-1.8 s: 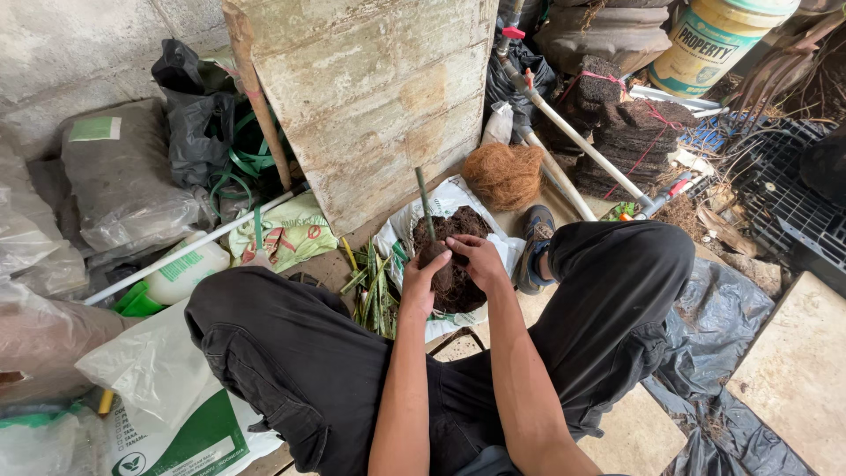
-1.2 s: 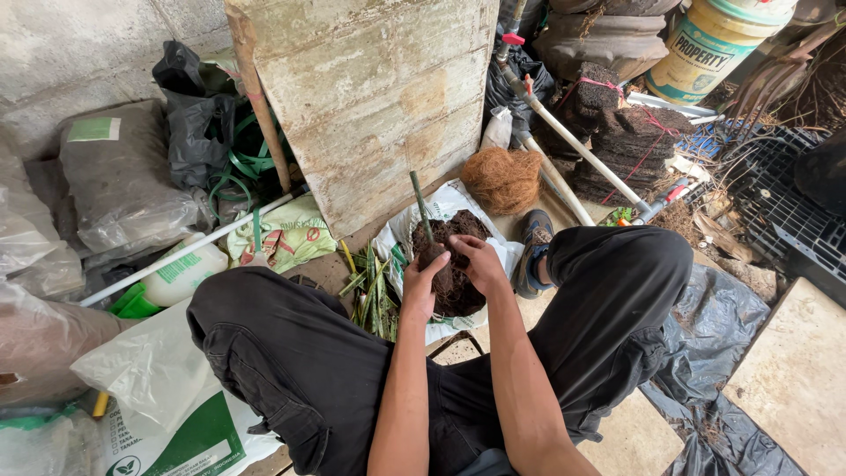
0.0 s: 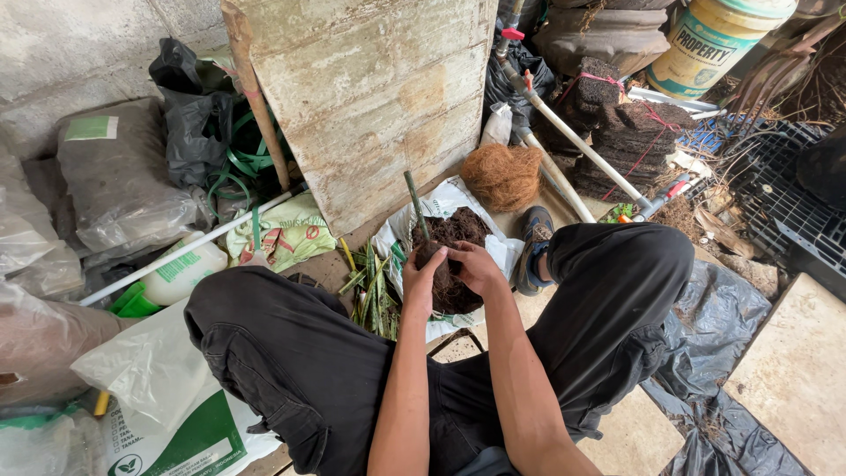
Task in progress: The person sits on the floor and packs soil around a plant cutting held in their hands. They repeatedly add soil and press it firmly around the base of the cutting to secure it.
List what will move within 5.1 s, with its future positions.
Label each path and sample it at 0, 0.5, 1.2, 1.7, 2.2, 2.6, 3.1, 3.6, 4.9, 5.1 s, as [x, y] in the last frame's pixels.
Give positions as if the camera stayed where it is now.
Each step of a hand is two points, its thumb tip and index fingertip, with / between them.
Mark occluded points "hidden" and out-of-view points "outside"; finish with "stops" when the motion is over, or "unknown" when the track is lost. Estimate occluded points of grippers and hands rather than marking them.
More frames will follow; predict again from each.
left hand: [443, 252]/[436, 247] [445, 254]/[439, 250] [430, 248]/[427, 244] [427, 247]/[425, 244] [423, 247]/[426, 244] [422, 249]/[424, 246] [423, 250]/[424, 247] [417, 246]/[424, 240] [435, 249]/[423, 238] [442, 253]/[427, 240]
right hand: [447, 246]/[447, 244] [448, 249]/[440, 246] [461, 233]/[462, 230] [459, 235]/[464, 225] [461, 230]/[455, 224] [472, 242]/[464, 223] [465, 242]/[460, 218] [466, 231]/[451, 225] [461, 242]/[430, 236] [463, 240]/[438, 234]

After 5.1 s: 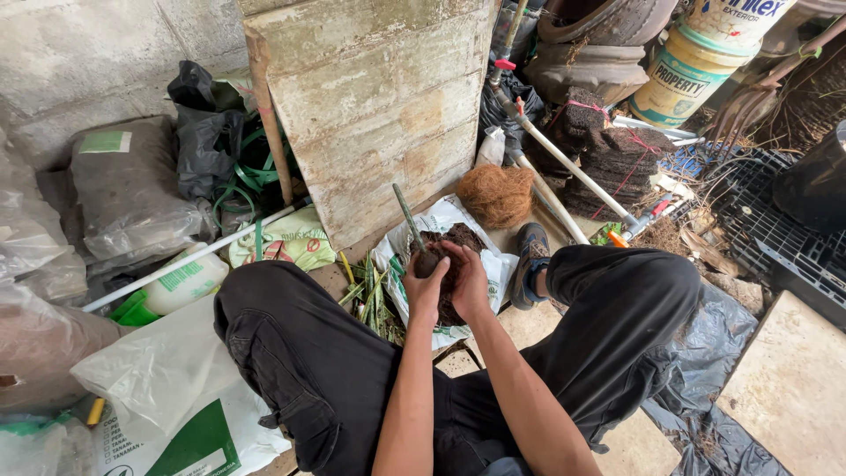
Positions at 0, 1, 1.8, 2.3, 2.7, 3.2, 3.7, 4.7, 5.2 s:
green plant cutting with soil ball: [426, 262] [446, 254] [465, 251] [459, 260] [457, 259] [451, 271] [446, 274] [458, 264] [458, 257]
left hand: [447, 259]/[432, 247] [413, 251]/[425, 236] [443, 247]/[439, 234] [450, 254]/[444, 246] [440, 252]/[444, 244] [419, 252]/[440, 250] [412, 261]/[434, 260] [431, 252]/[445, 250] [434, 253]/[440, 251]
right hand: [467, 247]/[442, 242] [431, 260]/[445, 245] [453, 250]/[452, 246] [455, 246]/[448, 248] [450, 242]/[443, 247] [447, 255]/[444, 254] [442, 253]/[440, 252] [462, 245]/[457, 245] [468, 237]/[455, 222]

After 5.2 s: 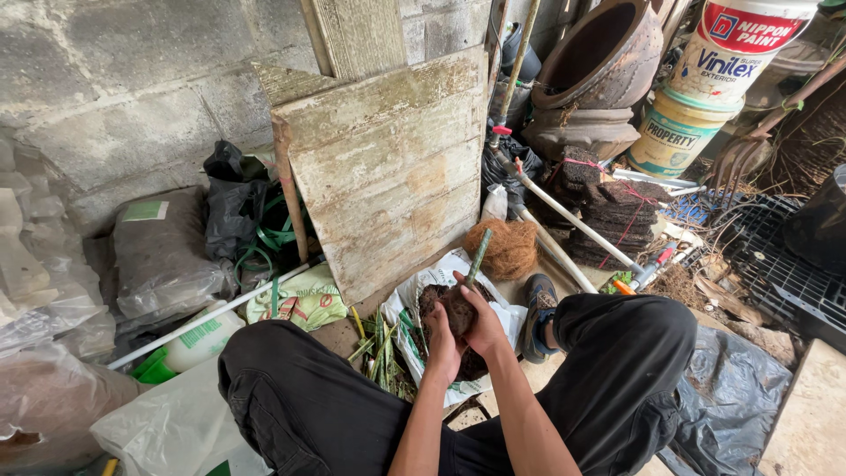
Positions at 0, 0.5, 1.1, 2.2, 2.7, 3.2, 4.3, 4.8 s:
green plant cutting with soil ball: [457, 308] [471, 313] [458, 308] [459, 313] [458, 313] [466, 314] [474, 315] [478, 313]
left hand: [434, 305]/[442, 303] [438, 308]/[453, 317] [447, 302]/[447, 294] [445, 304]/[444, 300] [470, 313]/[453, 302] [473, 313]/[451, 303] [465, 309]/[465, 308] [471, 313]/[463, 305]
right hand: [465, 288]/[454, 275] [475, 292]/[472, 289] [475, 290]/[455, 282] [470, 294]/[449, 285] [462, 298]/[456, 299] [478, 290]/[459, 293] [476, 298]/[470, 296] [490, 291]/[473, 290]

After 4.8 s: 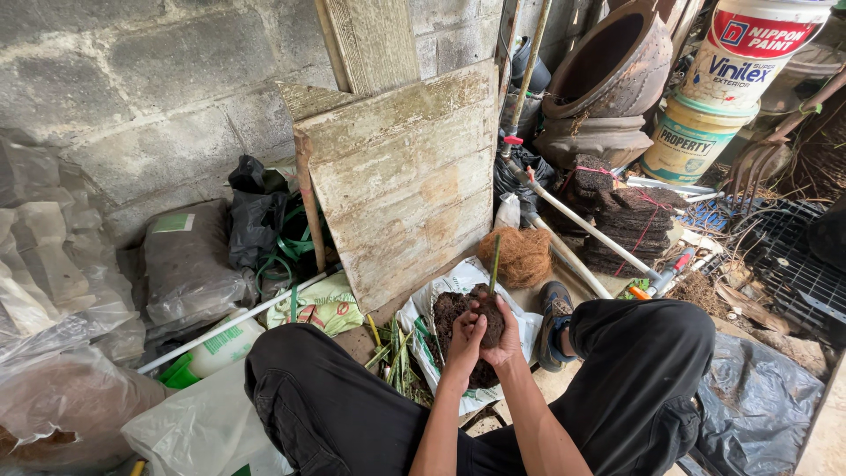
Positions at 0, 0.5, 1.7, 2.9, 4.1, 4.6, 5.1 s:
green plant cutting with soil ball: [489, 319] [480, 313] [482, 314] [473, 316] stops
left hand: [482, 318]/[475, 311] [463, 315]/[452, 311] [494, 329]/[472, 301] [463, 312]/[465, 304] [503, 333]/[466, 298] [490, 323]/[459, 295] [480, 320]/[463, 294]
right hand: [500, 297]/[484, 296] [493, 301]/[479, 292] [486, 299]/[477, 296] [476, 295]/[467, 298] [478, 299]/[468, 302] [485, 295]/[469, 293] [469, 302]/[466, 305]

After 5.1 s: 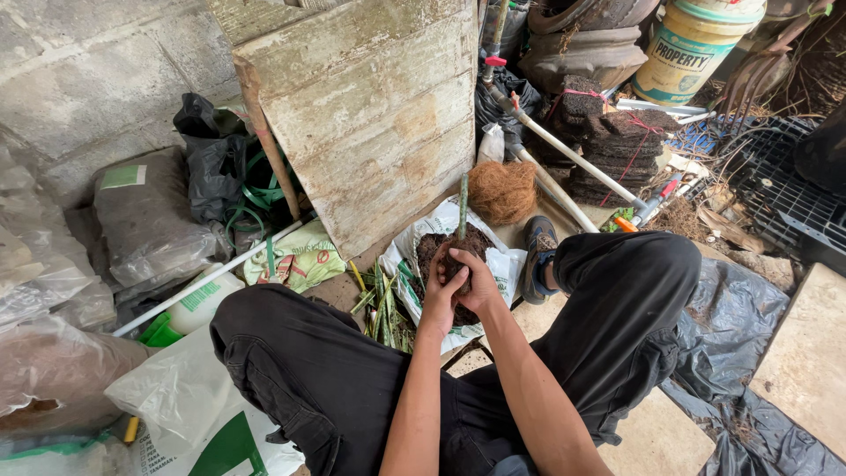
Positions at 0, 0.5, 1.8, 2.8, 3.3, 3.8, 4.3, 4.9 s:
green plant cutting with soil ball: [459, 260] [457, 264] [463, 256] [466, 257] [460, 263] [451, 249] [425, 260] [393, 272]
left hand: [466, 271]/[448, 244] [460, 270]/[444, 243] [471, 272]/[449, 250] [467, 265]/[448, 250] [487, 283]/[440, 242] [451, 259]/[423, 245] [442, 259]/[420, 258] [407, 266]/[385, 272]
right hand: [454, 252]/[450, 255] [453, 251]/[450, 253] [471, 239]/[455, 233] [474, 238]/[462, 241] [463, 243]/[453, 244] [468, 243]/[448, 234] [460, 237]/[433, 237] [458, 295]/[459, 298]

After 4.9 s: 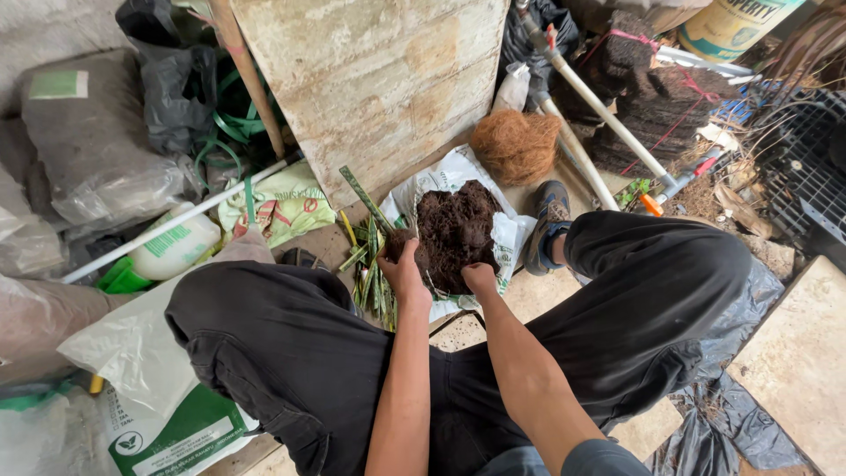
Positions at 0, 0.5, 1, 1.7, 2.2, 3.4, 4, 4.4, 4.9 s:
green plant cutting with soil ball: [397, 243] [403, 252] [406, 251] [406, 254] [401, 254] [409, 252] [411, 248] [416, 242] [432, 245]
left hand: [413, 239]/[387, 241] [416, 247]/[393, 252] [420, 246]/[397, 248] [420, 249]/[396, 251] [413, 250]/[393, 255] [422, 250]/[405, 255] [427, 250]/[406, 251] [430, 244]/[405, 245] [414, 238]/[422, 227]
right hand: [460, 264]/[461, 266] [441, 293]/[434, 269] [442, 287]/[447, 273] [446, 253]/[443, 260] [451, 232]/[439, 230] [462, 220]/[460, 210] [466, 220]/[463, 214] [466, 218]/[462, 211] [470, 222]/[454, 216]

